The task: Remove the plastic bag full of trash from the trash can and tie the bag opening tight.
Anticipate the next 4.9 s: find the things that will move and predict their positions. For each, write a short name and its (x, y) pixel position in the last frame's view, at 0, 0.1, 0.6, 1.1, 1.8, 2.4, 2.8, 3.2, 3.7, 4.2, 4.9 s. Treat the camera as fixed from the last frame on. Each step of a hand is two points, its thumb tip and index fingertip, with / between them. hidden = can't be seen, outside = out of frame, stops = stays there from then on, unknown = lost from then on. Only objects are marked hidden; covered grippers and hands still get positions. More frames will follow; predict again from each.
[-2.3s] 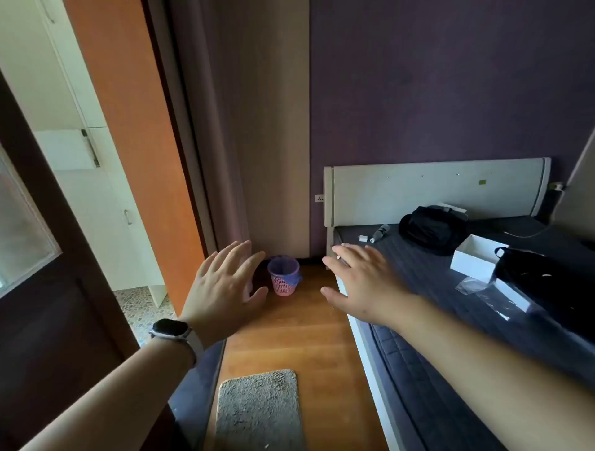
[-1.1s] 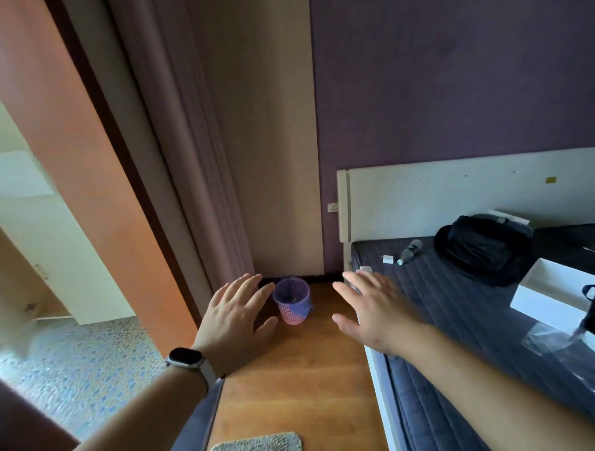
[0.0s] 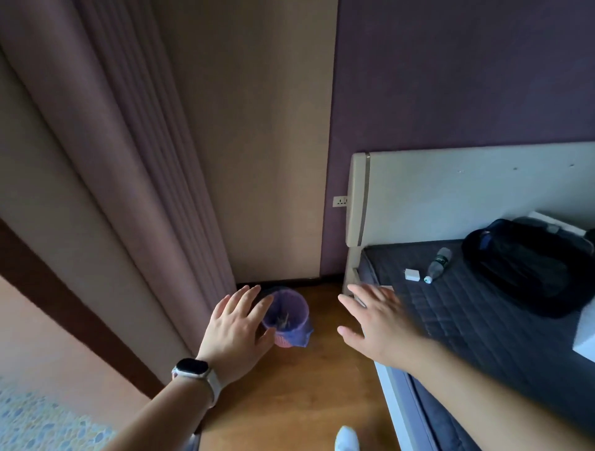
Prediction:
blue plastic trash bag: (288, 315) (288, 315) (288, 315) (288, 315) (288, 315) (285, 316) (286, 310) (289, 312) (292, 308) (289, 292) (292, 233)
left hand: (273, 331)/(269, 299) (280, 314)/(274, 287) (289, 254)/(282, 243) (276, 254)/(268, 251) (269, 297)/(262, 301) (265, 295)/(264, 301) (263, 291)/(264, 297) (274, 301)/(270, 308) (278, 289)/(275, 297) (270, 275)/(269, 279) (274, 223)/(275, 219)
right hand: (342, 329)/(345, 304) (342, 313)/(345, 292) (332, 250)/(333, 244) (318, 254)/(320, 246) (308, 309)/(310, 304) (303, 309)/(301, 310) (302, 305)/(304, 313) (301, 304)/(305, 318) (310, 317)/(309, 316) (306, 297)/(305, 294) (301, 229)/(295, 222)

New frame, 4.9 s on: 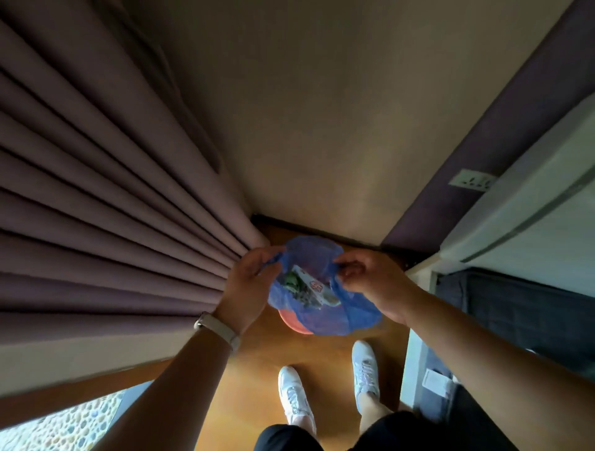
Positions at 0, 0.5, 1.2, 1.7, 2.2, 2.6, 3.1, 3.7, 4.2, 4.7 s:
blue plastic trash bag: (318, 288) (344, 316) (286, 319) (196, 255) (244, 287) (249, 307) (197, 281) (207, 275) (242, 199) (231, 252)
left hand: (281, 262)/(286, 253) (278, 204)/(290, 222) (238, 124)/(247, 87) (174, 109)/(104, 87) (84, 79)/outside (72, 73)/outside (74, 36)/outside (62, 58)/(79, 100) (32, 126)/(27, 131) (12, 140)/outside
right hand: (341, 288)/(333, 267) (355, 216)/(334, 213) (184, 51)/(188, 100) (142, 13)/(121, 10) (121, 11)/(107, 29) (116, 136)/(119, 139) (187, 141)/(175, 175) (159, 43)/(189, 91) (332, 35)/(342, 59) (400, 85)/(406, 112)

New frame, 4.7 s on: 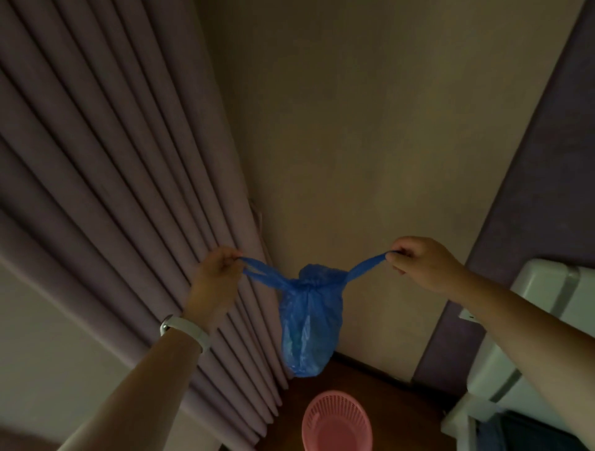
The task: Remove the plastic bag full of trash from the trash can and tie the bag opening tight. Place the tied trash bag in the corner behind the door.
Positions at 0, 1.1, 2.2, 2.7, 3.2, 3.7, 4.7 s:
blue plastic trash bag: (311, 321) (263, 358) outside hidden hidden hidden hidden
left hand: (239, 262)/(243, 259) (269, 277)/(269, 274) outside unknown
right hand: (389, 256)/(392, 266) (273, 337)/(271, 312) outside outside unknown

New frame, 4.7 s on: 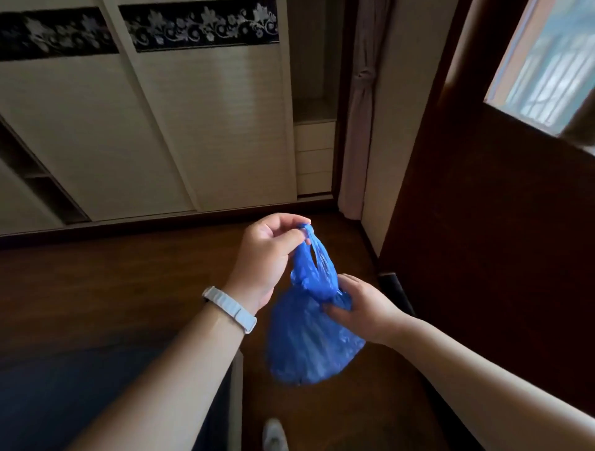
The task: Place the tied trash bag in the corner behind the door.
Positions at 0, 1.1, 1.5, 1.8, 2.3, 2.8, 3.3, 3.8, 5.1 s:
blue plastic trash bag: (311, 325) (213, 166) (199, 141) (164, 147) (75, 156) outside outside outside outside
left hand: (304, 233)/(311, 224) (200, 127)/(203, 117) (177, 107)/(179, 99) (142, 107)/(141, 100) (35, 116)/(35, 111) outside outside outside outside
right hand: (321, 307)/(319, 288) (224, 169)/(220, 165) (204, 147)/(197, 145) (172, 150)/(166, 149) (85, 156)/(86, 159) outside outside outside outside

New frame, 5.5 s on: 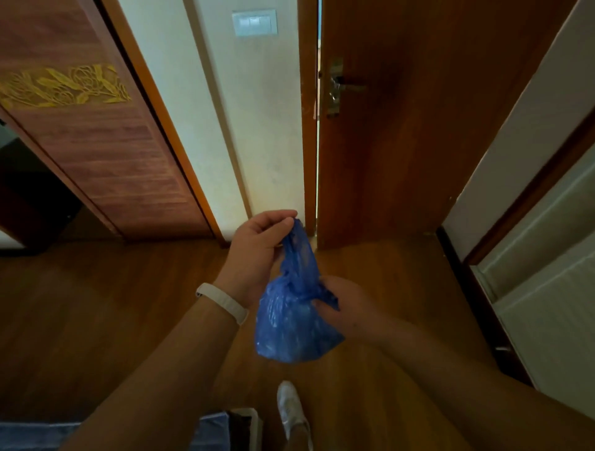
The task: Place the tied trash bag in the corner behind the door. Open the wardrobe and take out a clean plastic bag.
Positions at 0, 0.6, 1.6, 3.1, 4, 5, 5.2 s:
blue plastic trash bag: (295, 312) (252, 190) (267, 157) (271, 191) hidden hidden hidden
left hand: (289, 222)/(297, 214) (250, 132)/(256, 126) (262, 126)/(264, 124) (266, 195)/(264, 190) (277, 123)/(284, 118) (558, 225)/(591, 212) outside
right hand: (309, 300)/(305, 291) (266, 192)/(264, 186) (275, 164)/(273, 164) (283, 191)/(285, 190) (293, 122)/(306, 123) outside outside

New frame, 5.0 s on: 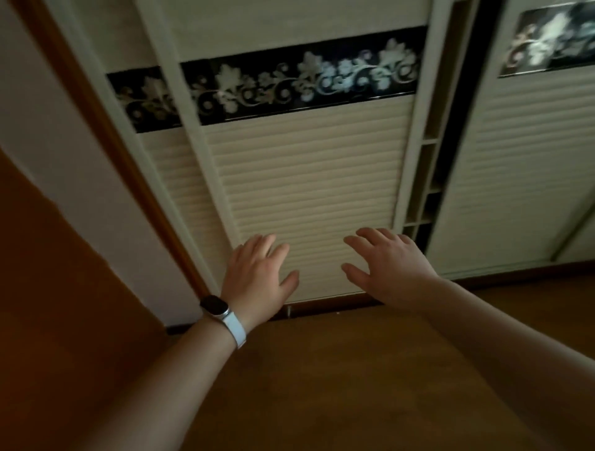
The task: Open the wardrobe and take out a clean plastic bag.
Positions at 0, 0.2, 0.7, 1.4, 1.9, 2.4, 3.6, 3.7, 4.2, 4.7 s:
left hand: (297, 272)/(285, 249) (372, 241)/(361, 220) (506, 206)/(505, 189) (565, 157)/(573, 149) outside outside outside outside outside outside
right hand: (342, 263)/(344, 233) (417, 241)/(422, 215) (551, 213)/(567, 194) outside outside outside outside outside outside outside

